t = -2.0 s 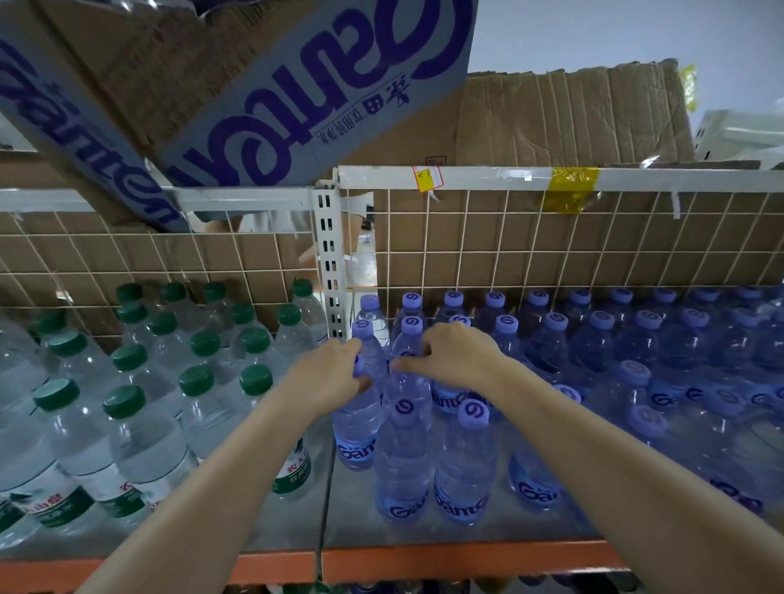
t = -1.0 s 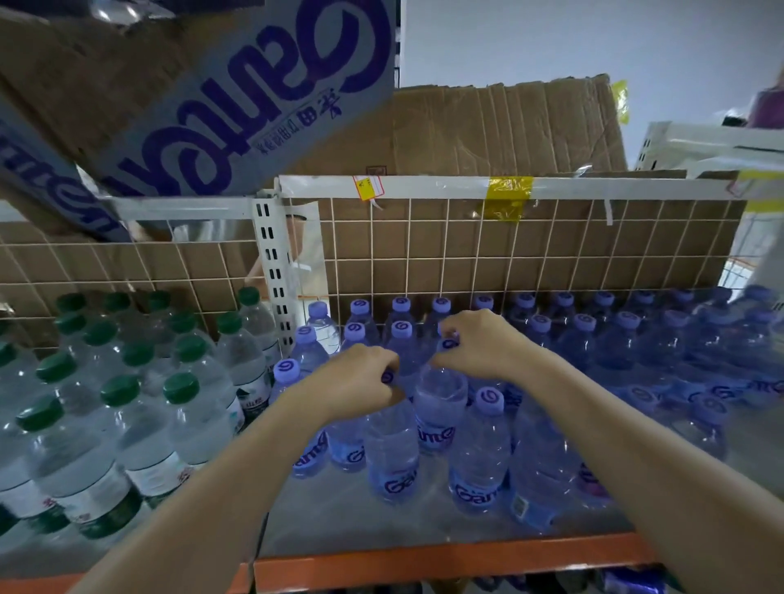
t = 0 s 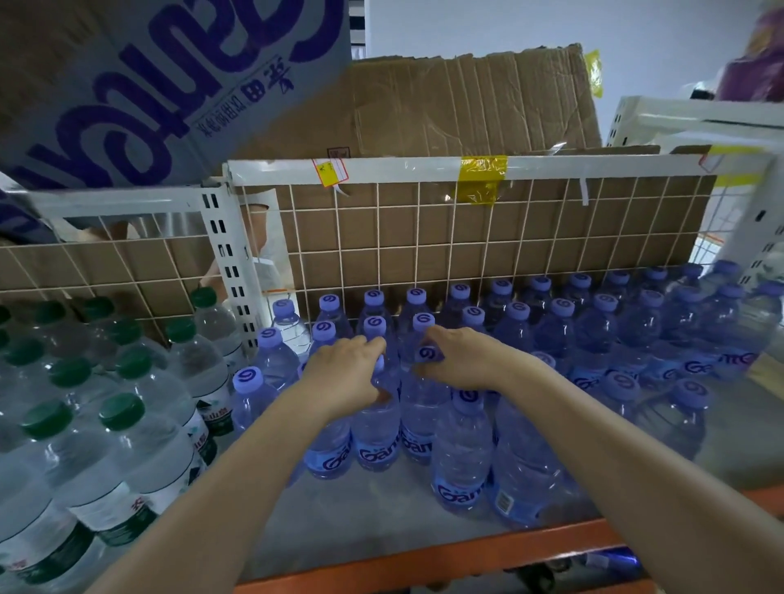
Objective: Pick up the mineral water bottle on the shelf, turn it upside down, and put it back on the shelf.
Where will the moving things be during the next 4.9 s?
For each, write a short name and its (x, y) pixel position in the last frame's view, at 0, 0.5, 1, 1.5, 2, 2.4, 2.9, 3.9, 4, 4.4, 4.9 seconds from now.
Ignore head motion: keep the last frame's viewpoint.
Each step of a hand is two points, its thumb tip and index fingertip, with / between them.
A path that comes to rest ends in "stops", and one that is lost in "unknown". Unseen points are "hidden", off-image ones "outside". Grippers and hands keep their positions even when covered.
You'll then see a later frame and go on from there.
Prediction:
purple-capped water bottle: (423, 408) (437, 401) stops
purple-capped water bottle: (462, 453) (457, 450) (464, 442) (485, 396) (483, 403) (488, 404) (503, 393) stops
purple-capped water bottle: (541, 367) (528, 394) (544, 401) (542, 396) (529, 392) (527, 389) (540, 390) stops
purple-capped water bottle: (612, 402) (612, 402) (612, 402) (612, 402) (612, 402) (612, 402) (612, 402) (631, 391) stops
purple-capped water bottle: (674, 423) (674, 423) (674, 423) (674, 423) (674, 423) (674, 423) (674, 423) (658, 379) (650, 381) (629, 380) (631, 381)
left hand: (385, 383)/(374, 361) (487, 414)/(469, 385) (501, 382)/(485, 382) (499, 344)/(480, 347) (502, 350)/(483, 342) (504, 353)/(488, 345) (570, 339)/(546, 330) (609, 346)/(582, 343) (603, 344)/(584, 341) (592, 340)/(571, 336) (591, 335)/(559, 326)
right hand: (411, 366)/(422, 348) (505, 380)/(532, 370) (531, 365)/(564, 356) (529, 353)/(559, 350) (517, 347)/(522, 340) (514, 345)/(517, 337) (574, 342)/(590, 343) (637, 341)/(648, 335) (628, 342)/(635, 337) (612, 338)/(611, 329) (617, 339)/(628, 331)

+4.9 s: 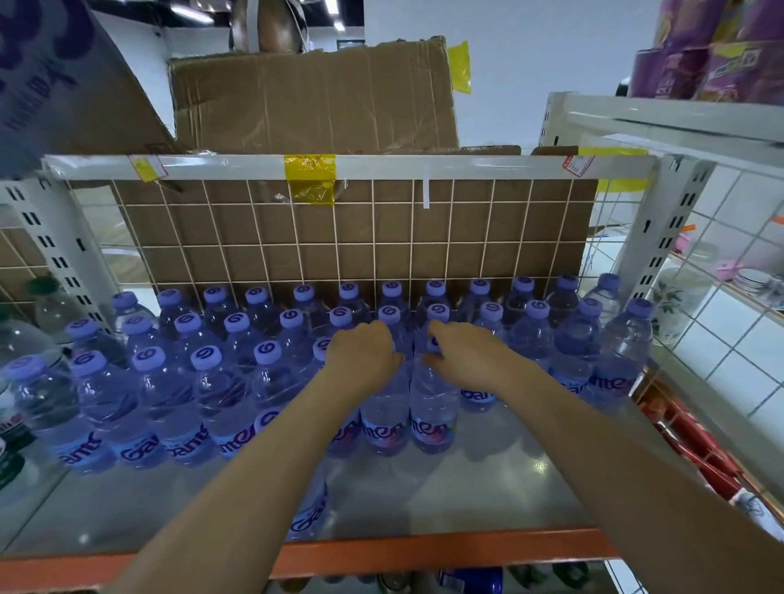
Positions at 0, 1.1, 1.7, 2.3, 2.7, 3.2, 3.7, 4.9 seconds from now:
purple-capped water bottle: (304, 490) (317, 469) (507, 396) (486, 395) (486, 396) (416, 424) hidden hidden
green-capped water bottle: (55, 312) (55, 312) (55, 312) (55, 312) (55, 312) (55, 312) (55, 312) (29, 306)
left hand: (400, 346)/(376, 335) (339, 348)/(331, 329) (441, 348)/(434, 328) (451, 355)/(446, 336) (453, 358)/(431, 334) (296, 350)/(285, 347) outside outside
right hand: (425, 352)/(436, 345) (300, 434)/(319, 421) (490, 348)/(512, 348) (475, 344)/(502, 344) (466, 330)/(484, 326) (362, 342)/(367, 349) (114, 419)/(99, 429) outside/(19, 278)

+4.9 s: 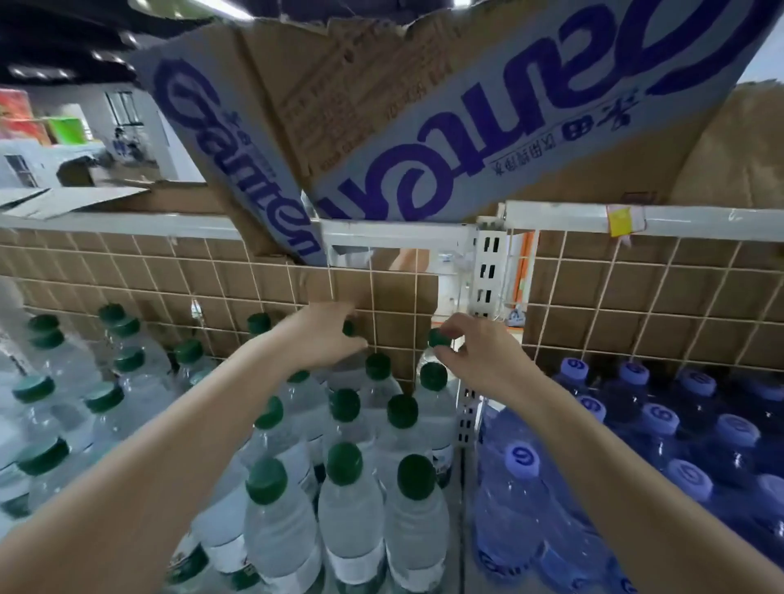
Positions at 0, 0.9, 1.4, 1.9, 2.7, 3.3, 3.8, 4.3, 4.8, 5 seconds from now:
green-capped water bottle: (435, 361) (430, 368) (431, 372) (424, 367) (422, 373) (428, 372) (435, 373) (429, 371) (377, 354) (377, 354)
green-capped water bottle: (348, 361) (358, 361) (386, 351) (381, 355) (379, 345) (387, 357) (398, 360) (386, 351) (321, 340) (321, 340)
green-capped water bottle: hidden hidden (301, 331) (301, 331) (301, 331) (301, 331) (301, 331) (301, 331) (301, 331) (296, 347)
green-capped water bottle: (260, 331) (260, 331) (260, 331) (260, 331) (260, 331) (260, 331) (260, 331) (260, 331) (255, 349) (263, 355)
left hand: (368, 340)/(360, 313) (375, 339)/(373, 332) (403, 343)/(401, 330) (396, 345)/(402, 317) (381, 389)/(383, 378) (400, 331)/(380, 333) (400, 351)/(408, 335) (398, 344)/(413, 320) (290, 313)/(286, 316) (264, 323)/(271, 327)
right hand: (435, 343)/(438, 331) (424, 338)/(442, 331) (432, 339)/(449, 330) (412, 333)/(441, 314) (438, 396)/(462, 402) (425, 336)/(449, 340) (437, 335)/(438, 327) (431, 333)/(432, 327) (299, 331)/(308, 319) (289, 330)/(293, 322)

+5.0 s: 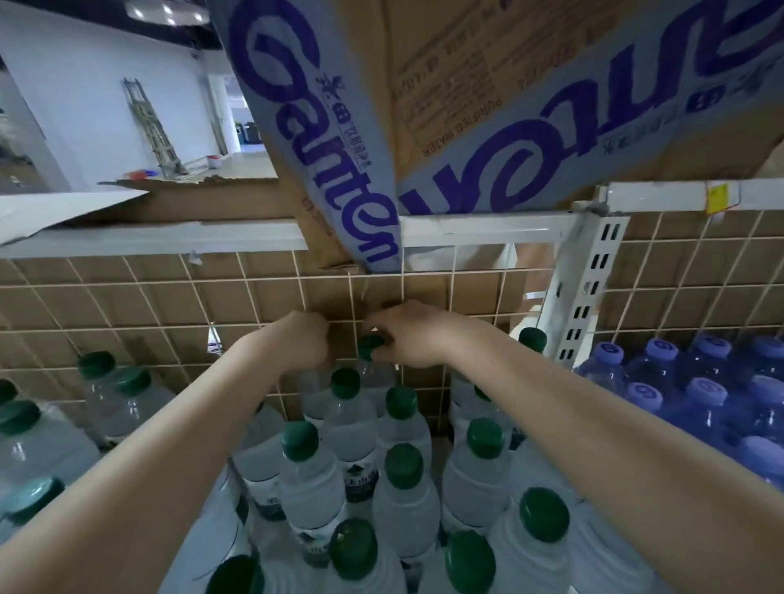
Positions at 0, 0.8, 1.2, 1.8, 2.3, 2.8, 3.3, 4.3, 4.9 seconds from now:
green-capped water bottle: (376, 374) (429, 386) (429, 383) (429, 388) (378, 363) stops
green-capped water bottle: (316, 386) (353, 370) (379, 376) (380, 378) (379, 405) (379, 405) (379, 405) (380, 400) (309, 420)
green-capped water bottle: (352, 431) (352, 431) (352, 431) (352, 431) (352, 431) (328, 408) (324, 388) (221, 425) (221, 425)
green-capped water bottle: (261, 456) (261, 456) (261, 456) (261, 456) (261, 456) (267, 437) (287, 401) (304, 402) (303, 402)
left hand: (321, 349)/(324, 351) (366, 359)/(365, 356) (390, 361)/(390, 357) (396, 355)/(387, 355) (277, 392)/(258, 377) (270, 397)/(260, 385) (280, 362)/(272, 358) (290, 359)/(286, 348) (252, 342)/(237, 340)
right hand: (369, 354)/(362, 344) (424, 355)/(430, 346) (427, 355)/(429, 343) (428, 352)/(431, 346) (317, 390)/(322, 350) (307, 391)/(323, 378) (316, 367)/(317, 353) (366, 345)/(377, 348) (312, 345)/(333, 338)

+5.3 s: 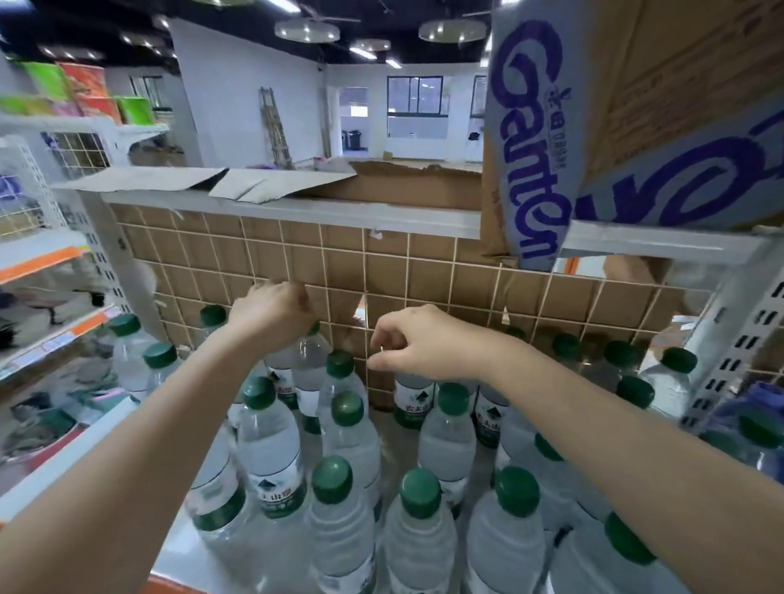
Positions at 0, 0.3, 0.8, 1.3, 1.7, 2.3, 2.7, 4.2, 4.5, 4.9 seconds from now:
green-capped water bottle: (312, 374) (306, 375) (314, 364) (324, 355) (324, 355) (271, 344) (273, 351) (295, 312) stops
green-capped water bottle: (343, 389) (337, 404) (362, 373) (361, 362) (358, 361) (297, 370) stops
green-capped water bottle: (282, 374) (282, 374) (282, 374) (282, 374) (282, 374) (222, 351) (227, 350) (254, 324) (254, 317) (254, 317)
green-capped water bottle: (240, 391) (240, 391) (240, 391) (240, 391) (240, 391) (240, 391) (240, 391) (240, 391) (236, 384) (230, 377)
green-capped water bottle: (353, 447) (353, 447) (353, 447) (353, 447) (353, 447) (353, 447) (353, 447) (353, 447) (258, 447) (268, 390)
left hand: (312, 310)/(307, 308) (321, 341)/(325, 319) (324, 329)/(333, 322) (329, 317)/(340, 314) (330, 324)/(342, 315) (233, 323)/(229, 311) (231, 320)/(228, 313) (254, 301)/(251, 291) (249, 352)/(241, 340) (240, 342)/(241, 332)
right hand: (362, 358)/(368, 345) (323, 374)/(328, 356) (355, 339)/(367, 327) (372, 323)/(364, 310) (367, 325)/(365, 312) (276, 313)/(277, 289) (278, 318)/(288, 314) (248, 327)/(277, 329) (225, 413)/(259, 395) (259, 352)/(283, 347)

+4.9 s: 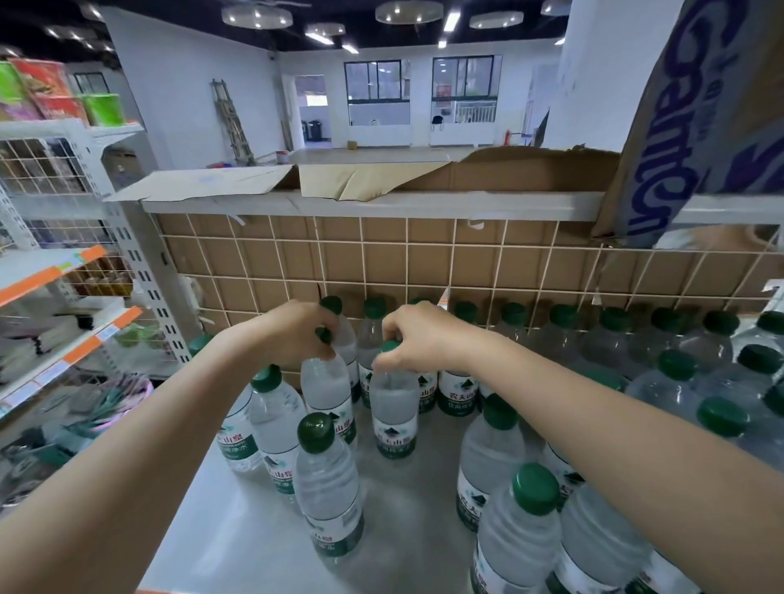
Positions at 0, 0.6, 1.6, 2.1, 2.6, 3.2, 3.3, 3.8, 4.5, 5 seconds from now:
green-capped water bottle: (328, 392) (328, 383) (330, 376) stops
green-capped water bottle: (394, 402) (372, 388) (425, 407) stops
green-capped water bottle: (491, 459) (491, 459) (491, 459) (506, 448) (449, 420) (434, 398) (434, 398) (445, 418) (525, 392) (525, 392)
green-capped water bottle: (568, 455) (568, 455) (568, 455) (599, 438) (517, 417) (492, 398) (493, 398) (539, 413) stops
green-capped water bottle: hidden hidden (597, 540) (597, 540) (597, 540) (597, 540) (597, 540) (597, 540) (596, 537) (535, 438)
green-capped water bottle: hidden hidden (687, 554) (687, 554) (687, 554) (687, 554) (687, 554) (687, 554) (704, 548) (614, 456)
left hand: (334, 353)/(334, 343) (329, 342)/(335, 334) (473, 361)/(464, 364) (525, 429)/(501, 412) (464, 363)/(446, 348) (440, 343)/(425, 328) (440, 342)/(423, 327) (451, 344)/(435, 313) (658, 515)/(632, 482) (572, 392)/(569, 384)
right hand: (372, 362)/(399, 354) (345, 338)/(373, 336) (497, 361)/(506, 354) (563, 392)/(591, 391) (484, 361)/(501, 348) (464, 340)/(480, 342) (469, 338)/(485, 341) (481, 359)/(480, 333) (674, 506)/(715, 471) (607, 390)/(616, 377)

